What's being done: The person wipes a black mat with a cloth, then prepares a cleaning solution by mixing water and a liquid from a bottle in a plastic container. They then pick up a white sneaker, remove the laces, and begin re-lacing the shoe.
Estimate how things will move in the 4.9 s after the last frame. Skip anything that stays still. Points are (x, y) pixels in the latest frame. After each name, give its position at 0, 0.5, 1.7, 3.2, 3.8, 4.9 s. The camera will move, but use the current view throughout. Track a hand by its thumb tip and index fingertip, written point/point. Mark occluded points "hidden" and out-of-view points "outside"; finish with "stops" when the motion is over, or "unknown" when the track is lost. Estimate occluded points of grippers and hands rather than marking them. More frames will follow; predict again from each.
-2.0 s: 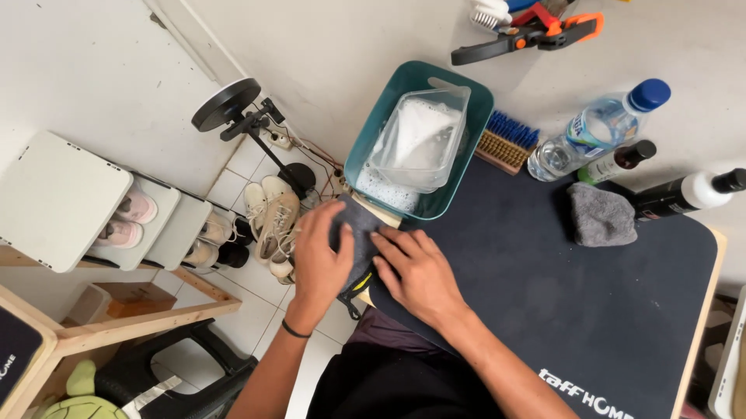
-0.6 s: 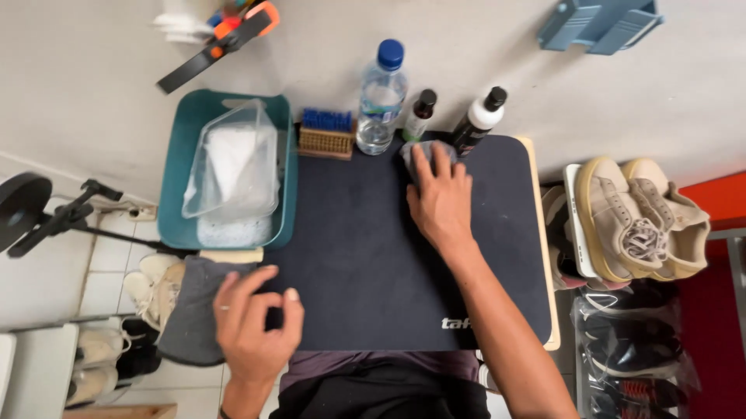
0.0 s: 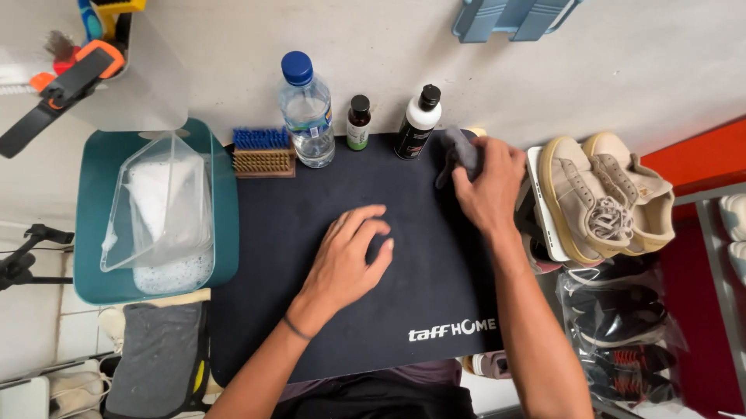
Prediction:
small gray cloth: (459, 154) (447, 165) (454, 339) (366, 317) (269, 377) (401, 312)
left hand: (389, 242)/(386, 233) (438, 136)/(400, 107) (382, 195)/(398, 172) (375, 182)/(405, 175) (366, 197)/(383, 191) (345, 328)/(337, 281)
right hand: (459, 171)/(475, 145) (430, 180)/(440, 140) (479, 340)/(445, 339) (383, 339)/(367, 327) (289, 405)/(269, 385) (404, 331)/(395, 308)

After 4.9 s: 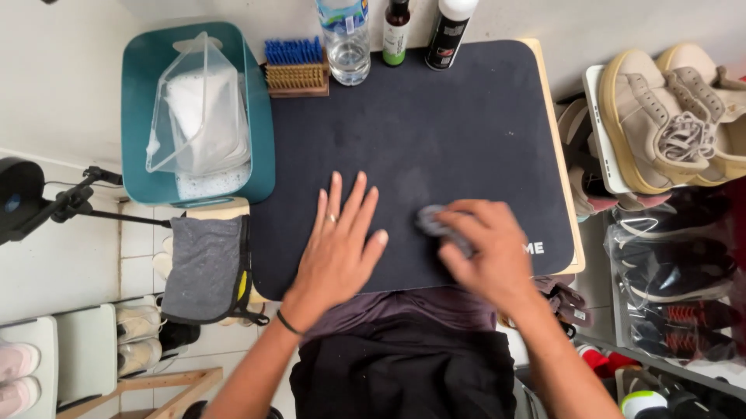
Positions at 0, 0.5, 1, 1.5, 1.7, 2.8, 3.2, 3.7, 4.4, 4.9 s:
small gray cloth: (443, 227) (507, 160) (314, 249) (311, 205) (252, 157) (231, 178) stops
left hand: (385, 235)/(376, 188) (420, 303)/(423, 264) (305, 305)/(269, 250) (203, 284)/(184, 257) (115, 228)/(83, 202) (317, 244)/(331, 225) (363, 234)/(341, 187) (382, 239)/(358, 186) (378, 195)/(360, 151) (378, 180)/(363, 131)
right hand: (447, 241)/(438, 216) (509, 166)/(506, 137) (310, 273)/(310, 269) (279, 217)/(257, 208) (212, 180)/(193, 138) (342, 207)/(340, 155) (528, 194)/(557, 169) (517, 190)/(568, 163) (556, 134)/(559, 152) (562, 134)/(562, 153)

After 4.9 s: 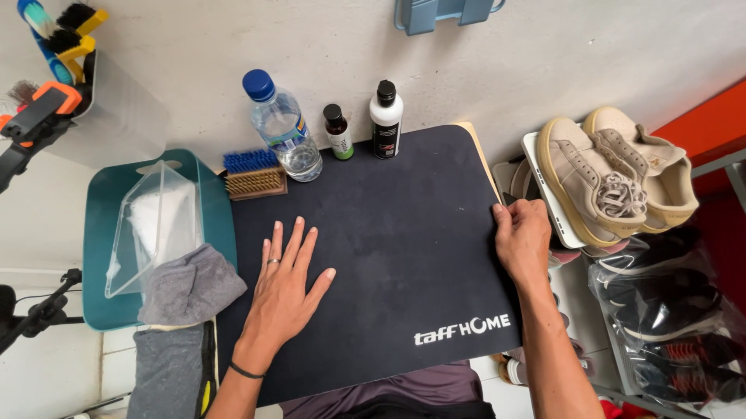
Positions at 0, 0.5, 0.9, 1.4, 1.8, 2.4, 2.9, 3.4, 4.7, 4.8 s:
white and beige sneaker with dark trim: hidden hidden hidden hidden hidden hidden hidden hidden (649, 353) (620, 319)
white shoelace: hidden hidden hidden hidden hidden hidden hidden hidden (673, 377) (650, 349)
left hand: (331, 272)/(314, 228) (332, 270)/(317, 231) (333, 274)/(317, 230) (336, 272)/(322, 228) (373, 283)/(357, 239) (415, 286)/(406, 296) (580, 336)/(584, 314) (574, 348)/(566, 319) (547, 323)/(552, 279) (493, 278)/(485, 230)
right hand: (501, 206)/(505, 222) (496, 205)/(507, 224) (496, 231)/(514, 240) (449, 270)/(458, 229) (376, 298)/(371, 253) (455, 273)/(459, 269) (564, 321)/(563, 306) (557, 271)/(566, 249) outside outside/(703, 403)

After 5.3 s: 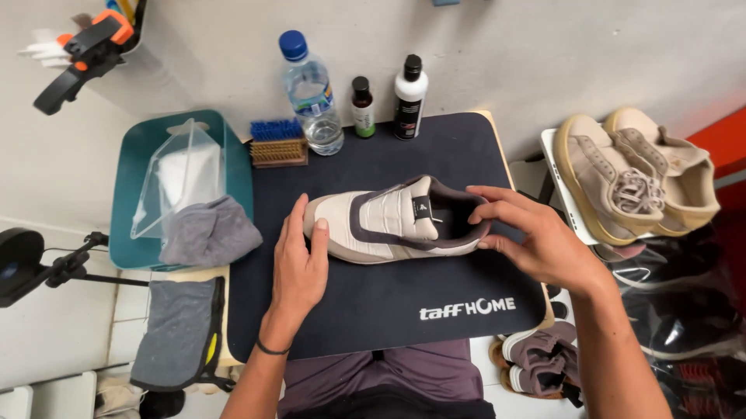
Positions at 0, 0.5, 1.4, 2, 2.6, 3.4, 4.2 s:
white and beige sneaker with dark trim: (396, 221) (391, 217) (389, 213) (391, 214) (393, 218) (408, 200) (399, 187)
white shoelace: (437, 219) (424, 211) (427, 208) (428, 211) (428, 212) hidden hidden
left hand: (320, 224)/(304, 199) (332, 193)/(321, 223) (310, 175)/(332, 169) (315, 176)/(336, 166) (309, 175)/(335, 167) (303, 177)/(338, 169) (313, 170)/(317, 161)
right hand: (480, 241)/(473, 222) (476, 169)/(486, 180) (476, 159)/(463, 189) (474, 163)/(458, 201) (463, 257)/(453, 198) (484, 169)/(474, 172) (478, 180)/(452, 164)

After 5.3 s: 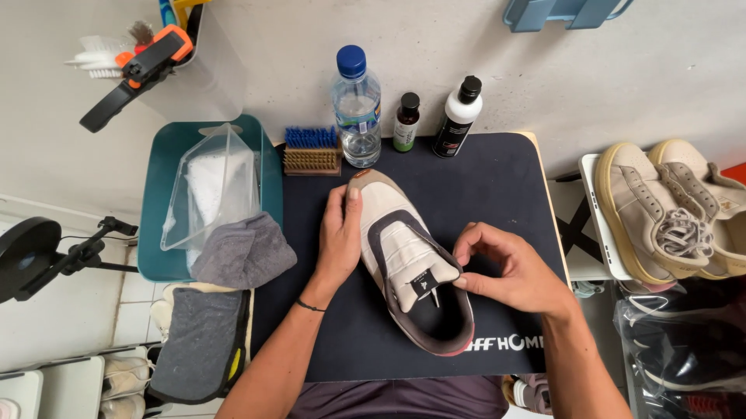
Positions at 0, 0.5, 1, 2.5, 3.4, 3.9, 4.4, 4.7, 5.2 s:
white and beige sneaker with dark trim: (408, 262) (415, 275) (413, 274) (413, 264) (407, 277) stops
white shoelace: (435, 298) (417, 312) (408, 286) hidden (471, 263) (509, 168) (482, 199) (487, 202) (473, 183)
left hand: (354, 192)/(360, 189) (403, 233)/(398, 196) (406, 258)/(400, 241) (400, 261)/(402, 257) (400, 240)/(410, 241) (453, 238)/(469, 191) (453, 276)/(433, 260) (451, 255)/(440, 261) (429, 188)/(427, 198)
right hand: (454, 284)/(459, 262) (440, 306)/(441, 272) (434, 239)/(447, 254) (365, 362)/(394, 324) (506, 291)/(501, 271) (540, 131)/(547, 120) (491, 184)/(484, 175) (516, 176)/(509, 158) (475, 180)/(476, 188)

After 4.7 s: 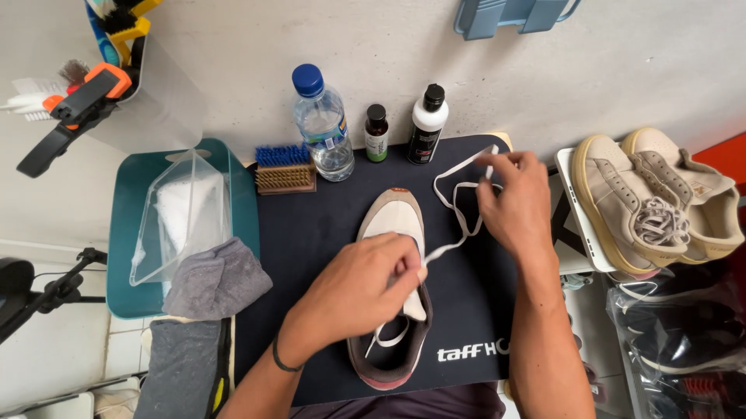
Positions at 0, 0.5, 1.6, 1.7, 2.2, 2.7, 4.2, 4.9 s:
white and beige sneaker with dark trim: (390, 291) (390, 291) (390, 291) (390, 291) (393, 288) (401, 285) (397, 316) (396, 308)
white shoelace: (458, 209) (441, 192) (443, 179) (439, 174) (465, 179) (468, 183) (463, 206) (466, 204)
left hand: (419, 269)/(410, 277) (395, 203)/(395, 212) (369, 200)/(373, 203) (365, 199)/(359, 196) (396, 243)/(378, 200) (394, 310)/(423, 304) (422, 296)/(423, 243) (400, 268)/(402, 266)
right hand: (487, 180)/(479, 162) (442, 189)/(444, 197) (434, 181)/(435, 185) (447, 173)/(443, 178) (405, 199)/(414, 190) (408, 202)/(411, 202) (459, 262)/(447, 253) (450, 268)/(442, 245)

